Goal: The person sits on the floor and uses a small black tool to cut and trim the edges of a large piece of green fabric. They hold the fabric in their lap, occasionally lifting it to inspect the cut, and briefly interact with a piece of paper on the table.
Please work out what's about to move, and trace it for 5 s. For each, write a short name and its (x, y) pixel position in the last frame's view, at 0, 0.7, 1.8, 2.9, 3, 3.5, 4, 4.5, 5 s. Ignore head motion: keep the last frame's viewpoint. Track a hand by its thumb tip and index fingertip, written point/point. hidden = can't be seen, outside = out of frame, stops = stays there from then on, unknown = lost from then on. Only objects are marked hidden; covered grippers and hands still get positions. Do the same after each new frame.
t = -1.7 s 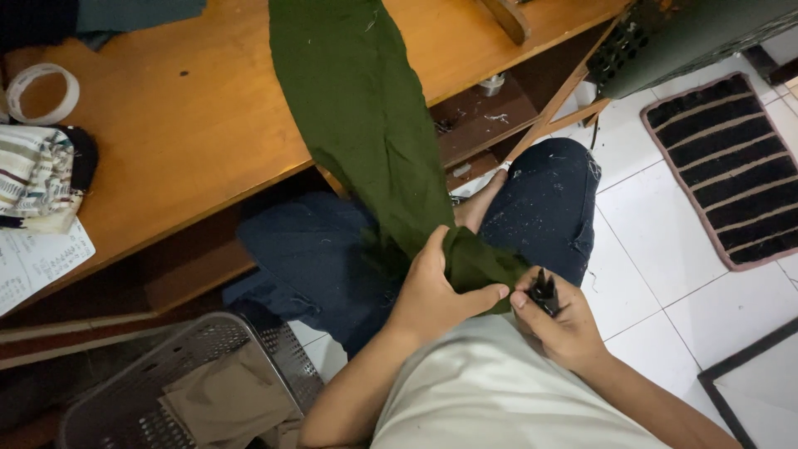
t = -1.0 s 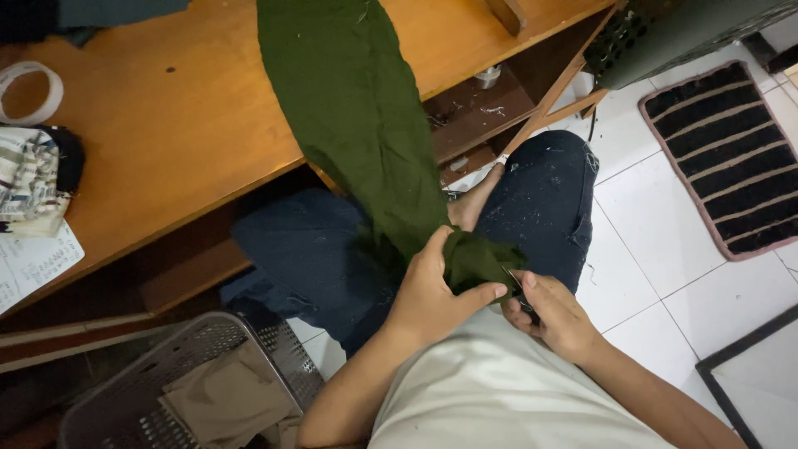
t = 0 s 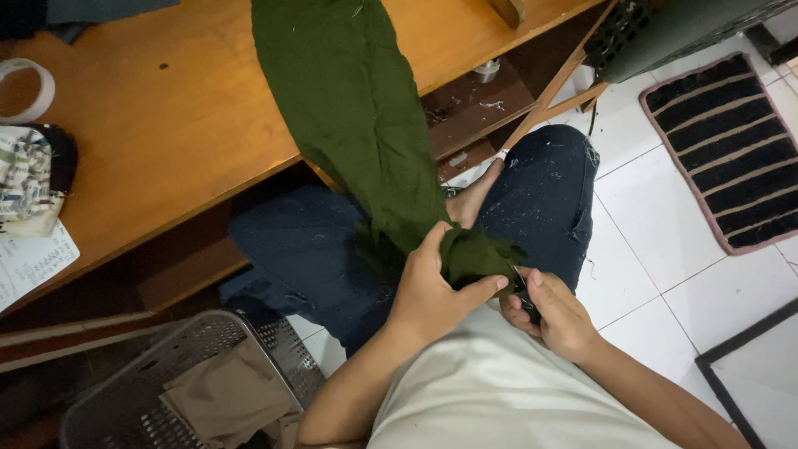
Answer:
small black thread snips: (526, 297) (525, 297) (523, 294) (523, 293) (524, 294) (526, 289) (553, 280) (544, 291) (538, 288)
left hand: (499, 280)/(467, 235) (501, 279)/(456, 227) (500, 283)/(472, 243) (508, 289)/(476, 236) (513, 290)/(469, 229) (513, 288)/(470, 224) (502, 278)/(483, 262) (477, 254)/(489, 259) (504, 285)/(482, 272)
right hand: (534, 268)/(511, 310) (530, 270)/(511, 313) (531, 271)/(503, 305) (531, 266)/(511, 310) (531, 264)/(510, 310) (537, 265)/(510, 300) (515, 278)/(520, 271) (506, 293)/(513, 287) (561, 275)/(507, 294)

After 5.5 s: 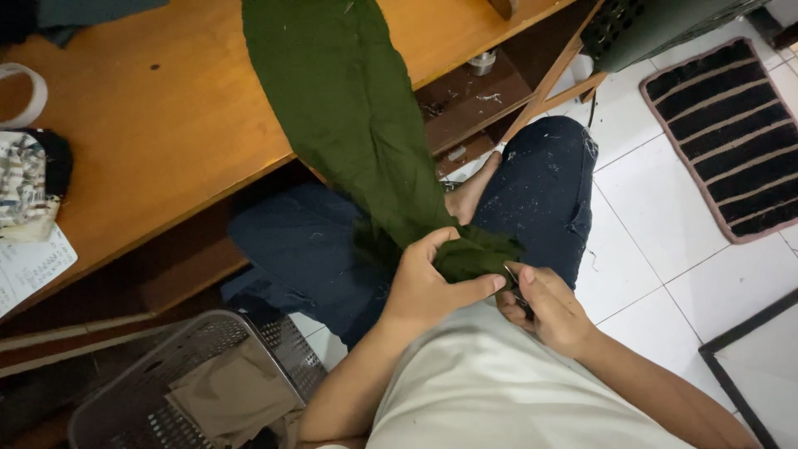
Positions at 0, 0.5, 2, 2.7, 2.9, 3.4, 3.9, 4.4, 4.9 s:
large green fabric: (355, 125) (355, 124) (355, 127) (353, 127) (353, 125) (350, 117) (348, 104) (342, 97) (340, 99)
small black thread snips: (520, 293) (518, 291) (520, 290) (525, 279) (528, 273) (500, 262) (494, 259) (499, 254) (497, 254)
left hand: (500, 278)/(472, 272) (504, 274)/(473, 273) (512, 285)/(478, 276) (497, 279)/(476, 268) (499, 270)/(479, 247) (496, 252)/(486, 217) (480, 230)/(471, 228) (504, 246)/(492, 242) (485, 234)/(477, 234)
right hand: (528, 266)/(505, 305) (525, 262)/(510, 309) (528, 261)/(505, 307) (548, 250)/(504, 297) (592, 238)/(495, 251) (515, 259)/(482, 278) (492, 285)/(489, 300) (482, 275)/(492, 208) (485, 280)/(472, 220)

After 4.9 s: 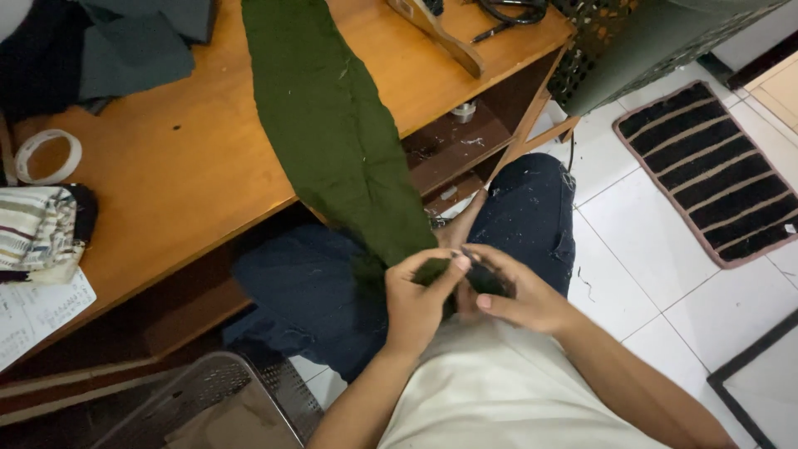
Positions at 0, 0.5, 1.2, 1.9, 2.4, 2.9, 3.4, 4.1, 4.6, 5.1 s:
large green fabric: (339, 146) (341, 141) (339, 139) (344, 142) (343, 146) (332, 152) (342, 154) (344, 158) (345, 156) (359, 159)
small black thread snips: (484, 277) (477, 270) (492, 286) (519, 278) (552, 292) (579, 268) (546, 295) (532, 299) (538, 292) (530, 293)
left hand: (469, 258)/(463, 258) (472, 258)/(463, 258) (478, 265)/(471, 266) (455, 258)/(465, 271) (429, 283)/(422, 284) (404, 287)/(383, 280) (390, 237)/(408, 237) (390, 231)/(412, 227) (404, 253)/(411, 256) (465, 304)/(469, 275)
right hand: (473, 301)/(460, 248) (460, 285)/(461, 264) (502, 249)/(458, 283) (483, 286)/(484, 285) (517, 306)/(526, 298) (545, 283)/(550, 289) (518, 310)/(533, 313) (504, 318)/(531, 314) (509, 311)/(534, 310) (506, 308)/(517, 307)

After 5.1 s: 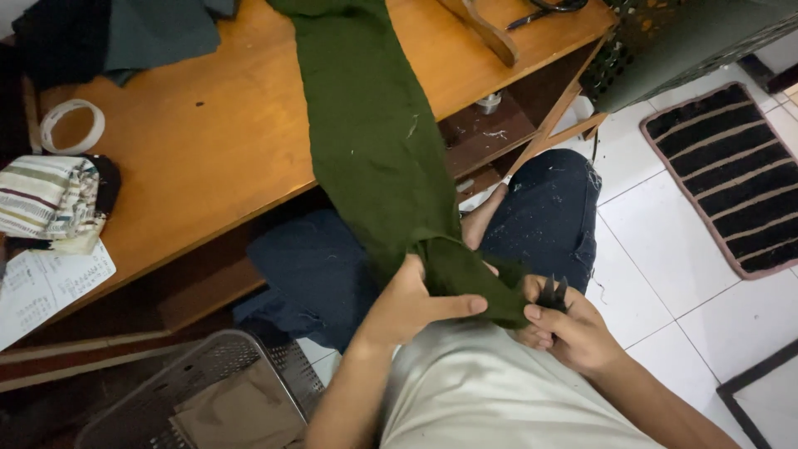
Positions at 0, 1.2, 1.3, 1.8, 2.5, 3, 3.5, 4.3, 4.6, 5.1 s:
small black thread snips: (552, 296) (523, 291) (524, 292) (518, 297) (522, 313) (523, 313) stops
left hand: (488, 304)/(492, 274) (498, 288)/(472, 272) (498, 281)/(482, 266) (509, 301)/(500, 274) (504, 300)/(469, 270) (509, 295)/(490, 294) (508, 291)/(496, 287) (501, 279)/(503, 276) (496, 274)/(505, 272) (495, 273)/(510, 270)
right hand: (526, 309)/(538, 309) (538, 282)/(507, 291) (538, 284)/(505, 298) (526, 281)/(497, 305) (526, 284)/(506, 321) (522, 281)/(510, 322) (524, 282)/(517, 323) (530, 284)/(515, 312) (525, 280)/(516, 319) (525, 279)/(519, 320)

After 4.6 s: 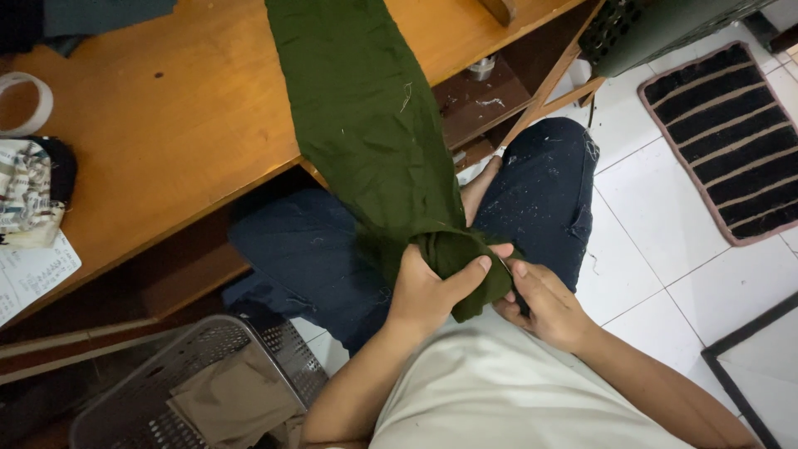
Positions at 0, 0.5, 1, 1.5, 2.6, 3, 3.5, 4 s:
large green fabric: (374, 127) (375, 128) (375, 128) (375, 127) (374, 128) (375, 128) (367, 132) (358, 135)
small black thread snips: (517, 291) (517, 290) (513, 285) (514, 285) (513, 287) (522, 273) (552, 281) (561, 279)
left hand: (489, 260)/(499, 257) (488, 259)/(503, 255) (483, 249)/(495, 247) (491, 249)/(493, 263) (477, 245)/(491, 233) (478, 251)/(487, 244) (414, 241)/(422, 237) (379, 239)/(390, 241)
right hand: (519, 263)/(509, 304) (519, 261)/(513, 305) (512, 260)/(510, 306) (515, 256)/(511, 303) (517, 257)/(507, 301) (486, 276)/(488, 268) (520, 288)/(520, 292) (534, 284)/(531, 289)

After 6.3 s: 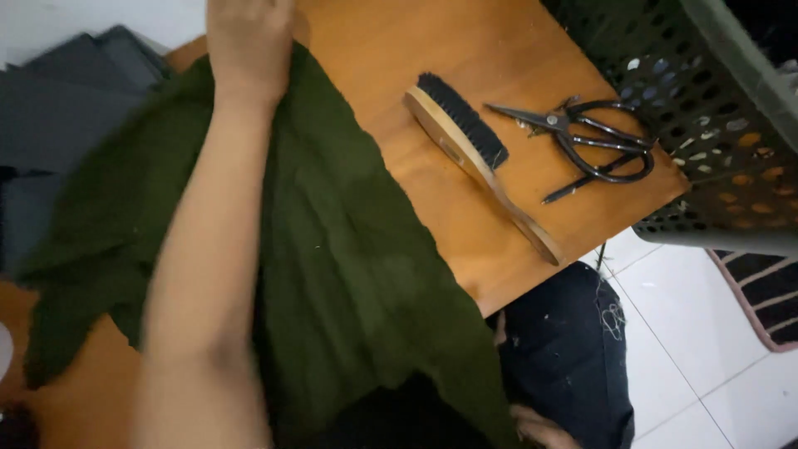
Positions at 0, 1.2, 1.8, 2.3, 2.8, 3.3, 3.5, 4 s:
large green fabric: (318, 256) (304, 279) (308, 277) (310, 291) (314, 286) (317, 292) (301, 280) (240, 315)
small black thread snips: hidden outside outside outside (556, 427) (544, 388) (561, 396) (486, 365)
left hand: (290, 21)/(293, 9) (436, 406)/(445, 381) (448, 410)/(438, 409) (506, 428)/(493, 416) (503, 421)/(496, 419) (516, 439)/(506, 443) (445, 433)/(403, 395) (241, 363)/(165, 307)
right hand: (512, 446)/(526, 444) outside outside outside (570, 403)/(536, 424) (517, 392)/(522, 387) (525, 396)/(538, 402) (453, 371)/(457, 369)

